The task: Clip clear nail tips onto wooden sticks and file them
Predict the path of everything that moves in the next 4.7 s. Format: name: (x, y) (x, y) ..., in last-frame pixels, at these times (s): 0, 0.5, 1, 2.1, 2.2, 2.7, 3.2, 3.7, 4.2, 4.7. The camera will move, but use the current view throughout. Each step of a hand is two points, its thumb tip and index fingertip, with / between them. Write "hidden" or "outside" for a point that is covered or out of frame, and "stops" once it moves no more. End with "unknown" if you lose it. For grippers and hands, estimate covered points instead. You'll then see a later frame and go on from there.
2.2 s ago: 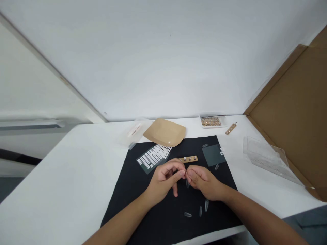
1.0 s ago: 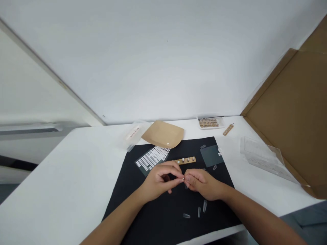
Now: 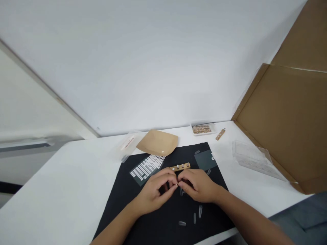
small white adhesive tab: (178, 184) (178, 184) (179, 185) (179, 180) (180, 177) (193, 156) (196, 155) (188, 165) (183, 170) (184, 169)
left hand: (175, 186)/(176, 187) (175, 186)/(177, 187) (177, 187)/(179, 186) (176, 184)/(179, 181) (176, 184)/(179, 176) (158, 172)/(166, 160) (160, 176)/(169, 173) (168, 171)/(170, 166) (169, 171)/(170, 165) (168, 170)/(169, 169)
right hand: (180, 186)/(179, 183) (178, 189)/(181, 188) (178, 191)/(181, 187) (182, 182)/(181, 183) (184, 178)/(180, 178) (195, 159)/(190, 158) (196, 158)/(192, 155) (188, 166)/(181, 164) (184, 172)/(177, 167) (184, 170)/(177, 163)

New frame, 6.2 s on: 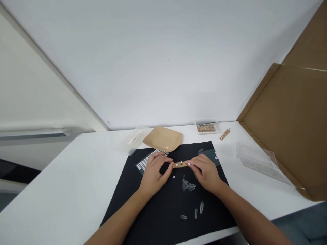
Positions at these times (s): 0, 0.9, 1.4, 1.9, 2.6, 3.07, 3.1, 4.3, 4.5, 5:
small white adhesive tab: (189, 164) (183, 179) (183, 178) stops
left hand: (171, 163)/(172, 162) (180, 177)/(183, 177) (180, 176)/(182, 178) (179, 175)/(181, 177) (180, 175)/(181, 175) (180, 176)/(182, 176) (180, 176)/(182, 176) (180, 177)/(179, 180) (179, 177)/(179, 179) (180, 177)/(184, 177)
right hand: (190, 165)/(185, 163) (182, 181)/(183, 186) (183, 182)/(184, 183) (182, 181)/(183, 181) (184, 177)/(184, 183) (185, 175)/(187, 184) (184, 175)/(188, 184) (183, 178)/(183, 178) (183, 179)/(184, 180) (185, 176)/(188, 184)

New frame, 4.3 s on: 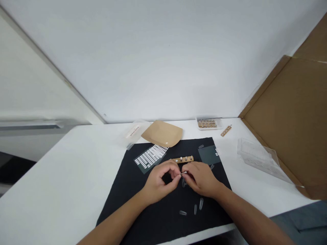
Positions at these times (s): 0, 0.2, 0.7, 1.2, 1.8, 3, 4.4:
small white adhesive tab: (181, 174) (182, 174) (183, 173) (182, 173) (181, 176) (183, 177) (183, 182)
left hand: (180, 174)/(179, 177) (179, 174)/(179, 176) (180, 174)/(184, 174) (180, 175)/(183, 176) (180, 178)/(180, 179) (182, 179)/(183, 179) (182, 184)/(181, 184)
right hand: (183, 175)/(183, 175) (182, 176)/(184, 176) (185, 173)/(188, 181) (183, 175)/(187, 186) (181, 176)/(188, 188) (184, 175)/(191, 187) (184, 178)/(189, 190)

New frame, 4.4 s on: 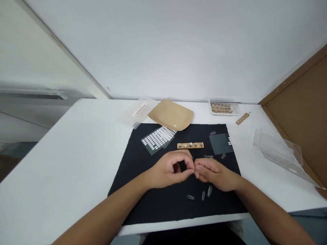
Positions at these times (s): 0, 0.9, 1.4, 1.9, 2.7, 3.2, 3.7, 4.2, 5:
small white adhesive tab: (195, 170) (195, 167) (194, 165) (194, 161) (192, 158) (190, 159) (192, 157) (193, 157) (195, 161)
left hand: (193, 172)/(192, 173) (191, 167)/(194, 169) (188, 167)/(193, 168) (189, 164)/(194, 162) (190, 161)/(192, 160) (187, 161)/(190, 160) (189, 160)/(191, 157) (193, 160)/(192, 158) (194, 162)/(194, 162)
right hand: (196, 167)/(200, 179) (196, 165)/(197, 175) (195, 163)/(195, 173) (196, 161)/(194, 166) (193, 161)/(195, 164) (193, 161)/(193, 162) (194, 158)/(192, 160) (194, 158)/(192, 164) (199, 160)/(195, 166)

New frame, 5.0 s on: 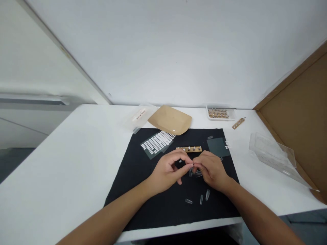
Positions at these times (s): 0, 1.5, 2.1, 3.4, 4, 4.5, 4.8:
small white adhesive tab: (193, 164) (187, 163) hidden (185, 148) (181, 147) stops
left hand: (192, 165)/(192, 165) (179, 164)/(183, 166) (184, 165)/(185, 168) (180, 154)/(182, 144) stops
right hand: (196, 163)/(193, 169) (189, 167)/(186, 158) (189, 165)/(187, 166) (187, 148)/(188, 148) (182, 148)/(183, 147) stops

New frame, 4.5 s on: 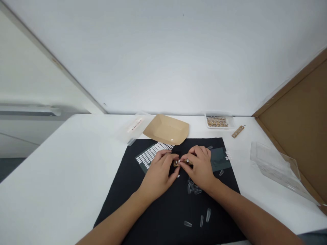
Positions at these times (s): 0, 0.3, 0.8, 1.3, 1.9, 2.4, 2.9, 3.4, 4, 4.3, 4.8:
small white adhesive tab: (179, 161) (179, 160) (182, 161) (187, 161) (188, 161) (191, 162) (190, 170) (188, 178) (188, 178) (189, 181) (187, 180)
left hand: (177, 166)/(180, 159) (177, 166)/(180, 159) (178, 166)/(180, 160) (177, 166)/(180, 159) (178, 167)/(179, 160) (176, 167)/(178, 162) (183, 187)/(193, 187) (184, 180)/(189, 179) (183, 179)/(188, 178) (183, 179)/(188, 180) (182, 179)/(184, 182)
right hand: (180, 162)/(182, 161) (180, 162)/(182, 161) (181, 163)/(183, 161) (183, 163)/(184, 160) (188, 161)/(189, 162) (191, 162)/(189, 163) (188, 184)/(192, 186) (190, 178)/(192, 181) (190, 178)/(192, 183) (188, 183)/(189, 182) (187, 185)/(185, 185)

